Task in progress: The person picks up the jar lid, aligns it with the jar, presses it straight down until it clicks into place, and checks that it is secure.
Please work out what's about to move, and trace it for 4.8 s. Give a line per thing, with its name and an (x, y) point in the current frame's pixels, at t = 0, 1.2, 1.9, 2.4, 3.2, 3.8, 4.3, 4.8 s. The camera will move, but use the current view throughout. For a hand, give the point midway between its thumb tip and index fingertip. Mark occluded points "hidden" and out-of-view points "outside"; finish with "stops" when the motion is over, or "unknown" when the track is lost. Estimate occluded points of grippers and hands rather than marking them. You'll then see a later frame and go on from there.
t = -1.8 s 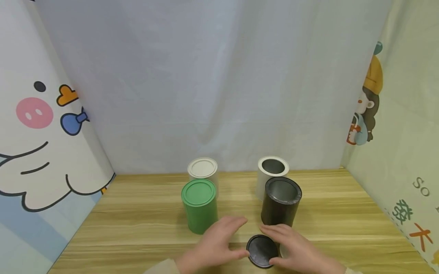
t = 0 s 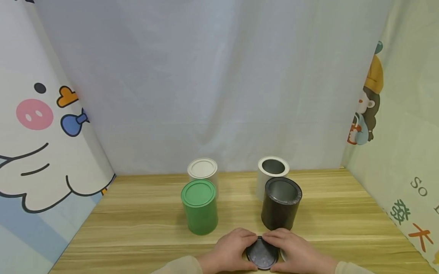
black round jar lid: (262, 253) (263, 239) (266, 226) (271, 214) (284, 193) (286, 190) stops
left hand: (254, 246) (252, 232) (254, 220) (256, 210) (268, 191) (271, 186) stops
right hand: (259, 245) (261, 233) (265, 221) (269, 212) (284, 193) (286, 188) stops

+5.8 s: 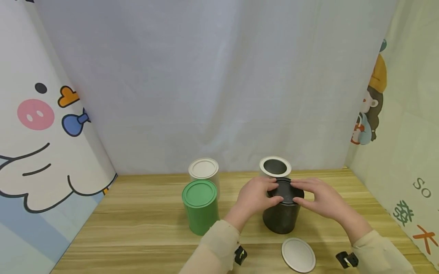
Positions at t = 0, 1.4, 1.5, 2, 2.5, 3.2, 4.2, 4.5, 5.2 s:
left hand: (274, 188) (275, 189) (275, 189) (274, 190) (274, 187) (268, 186) (266, 216) (271, 229) (281, 243)
right hand: (285, 189) (283, 189) (283, 190) (283, 190) (284, 189) (290, 190) (299, 217) (296, 231) (293, 246)

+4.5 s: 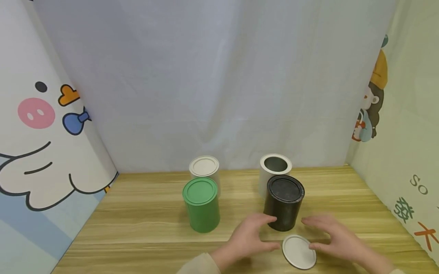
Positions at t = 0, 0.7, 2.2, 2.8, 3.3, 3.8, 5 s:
white round jar lid: (299, 252) (299, 252) (290, 253) (289, 244) (291, 233) (292, 224) (287, 193)
left hand: (272, 226) (281, 240) (279, 247) (276, 238) (278, 227) (277, 217) (271, 190)
right hand: (296, 228) (294, 243) (285, 247) (286, 239) (288, 229) (289, 221) (288, 192)

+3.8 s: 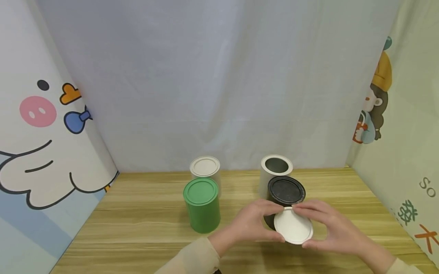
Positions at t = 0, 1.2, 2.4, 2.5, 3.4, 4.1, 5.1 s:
white round jar lid: (293, 225) (288, 194) (280, 164) (279, 163) (277, 163) stops
left hand: (278, 219) (272, 192) (266, 165) (265, 164) (264, 166) (264, 170) (265, 172)
right hand: (290, 223) (288, 193) (285, 163) (284, 163) (282, 163) (279, 161) (277, 164)

